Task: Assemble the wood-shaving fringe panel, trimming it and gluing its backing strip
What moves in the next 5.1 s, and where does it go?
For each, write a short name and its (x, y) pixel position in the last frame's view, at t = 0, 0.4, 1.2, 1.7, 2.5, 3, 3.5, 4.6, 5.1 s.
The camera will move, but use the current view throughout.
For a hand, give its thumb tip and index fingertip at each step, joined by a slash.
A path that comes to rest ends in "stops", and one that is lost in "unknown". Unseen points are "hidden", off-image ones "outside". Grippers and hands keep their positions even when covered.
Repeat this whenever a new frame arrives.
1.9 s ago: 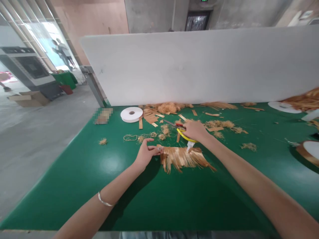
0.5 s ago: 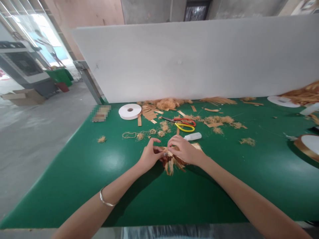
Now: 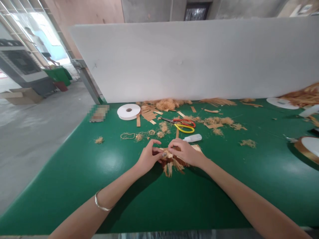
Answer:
right hand: (169, 149)/(171, 153) (168, 150)/(168, 154) (170, 152)/(169, 154) (176, 141)/(175, 144) (174, 143)/(171, 150) (169, 153)/(169, 155) (170, 150)/(171, 154) (171, 150)/(172, 154) (175, 141)/(175, 145)

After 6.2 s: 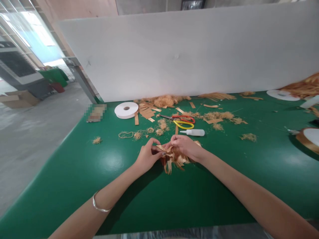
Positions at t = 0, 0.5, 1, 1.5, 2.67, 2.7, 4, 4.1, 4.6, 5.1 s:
red and yellow handled scissors: (180, 120) (180, 120) (180, 120) (180, 120) (180, 120) (180, 120) (192, 102) (190, 102) (180, 143) (180, 146)
left hand: (165, 153)/(159, 146) (166, 151)/(156, 144) (165, 152)/(156, 144) (165, 151)/(155, 144) (167, 152)/(155, 147) (166, 151)/(155, 147) (162, 146)/(151, 143) (161, 146)/(151, 143) (156, 143)/(146, 140) (160, 147)/(147, 141)
right hand: (171, 141)/(173, 145) (172, 143)/(174, 147) (169, 143)/(165, 145) (167, 143)/(167, 149) (187, 130)/(180, 131) (189, 127)/(183, 128) (195, 105)/(194, 97) (192, 107)/(192, 99) (181, 146)/(182, 141) (184, 147)/(185, 145)

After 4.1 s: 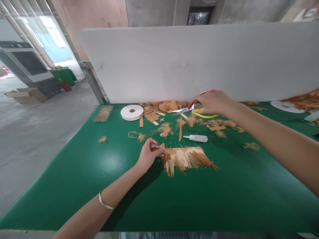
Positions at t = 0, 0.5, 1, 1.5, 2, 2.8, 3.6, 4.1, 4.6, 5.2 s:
red and yellow handled scissors: (195, 108) (184, 147) (185, 150) (185, 151) (183, 135) (171, 121) stops
left hand: (166, 148)/(156, 145) (161, 145)/(151, 142) (165, 150)/(152, 143) (166, 150)/(151, 144) (166, 149)/(151, 144) (173, 159)/(161, 148) (171, 162)/(164, 151) stops
right hand: (196, 113)/(197, 105) (184, 149)/(185, 146) (187, 151)/(188, 150) (189, 151)/(195, 154) (182, 137)/(189, 140) (172, 154)/(174, 158) (176, 153)/(177, 157) (177, 145)/(178, 148) (175, 157)/(177, 161) (178, 147)/(180, 150)

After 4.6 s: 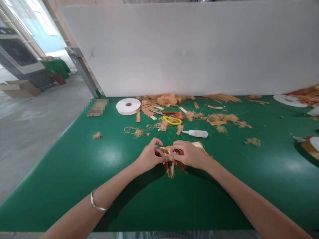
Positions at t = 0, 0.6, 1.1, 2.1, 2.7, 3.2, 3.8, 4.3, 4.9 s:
left hand: (169, 160)/(161, 147) (169, 159)/(161, 147) (169, 159)/(161, 147) (169, 157)/(161, 146) (170, 158)/(157, 148) (169, 157)/(156, 147) (168, 155)/(155, 146) (168, 155)/(160, 147) (170, 154)/(157, 146)
right hand: (173, 154)/(175, 158) (176, 143)/(179, 147) (172, 151)/(172, 154) (169, 143)/(172, 152) (167, 147)/(175, 155) (175, 148)/(174, 154) (185, 133)/(181, 137) (168, 152)/(169, 156) (170, 149)/(172, 152)

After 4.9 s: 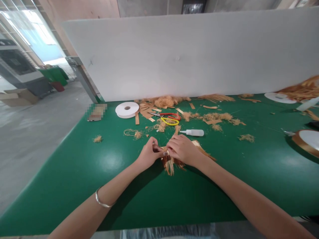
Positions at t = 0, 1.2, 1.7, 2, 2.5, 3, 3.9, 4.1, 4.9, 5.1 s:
red and yellow handled scissors: (167, 118) (176, 113) (181, 144) (182, 146) (180, 146) (180, 146) (181, 146) (180, 144) (182, 145) (182, 145)
left hand: (168, 152)/(156, 146) (162, 145)/(151, 142) (160, 144)/(149, 141) (160, 145)/(149, 141) (159, 147)/(147, 141) (159, 148)/(148, 141) (161, 144)/(148, 140) (160, 144)/(148, 140) (161, 146)/(148, 141) (162, 148)/(149, 141)
right hand: (169, 148)/(171, 151) (175, 117)/(176, 112) (181, 146)/(185, 143) (183, 147)/(186, 144) (183, 147)/(185, 146) (184, 148)/(187, 146) (184, 146)/(189, 147) (183, 144)/(187, 145) (185, 145)/(190, 145) (186, 146)/(192, 148)

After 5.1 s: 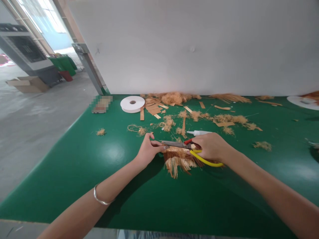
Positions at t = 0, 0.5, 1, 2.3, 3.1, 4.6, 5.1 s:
red and yellow handled scissors: (192, 148) (194, 149) (192, 149) (173, 110) (178, 110) (247, 102) (258, 126)
small white glue bottle: (200, 133) (200, 133) (200, 133) (200, 133) (252, 122) (230, 119) (230, 119)
right hand: (194, 148)/(200, 150) (197, 147)/(203, 151) (195, 149)/(200, 151) (178, 112)/(178, 111) (241, 124)/(249, 122) (237, 104)/(249, 104) (243, 115)/(255, 111)

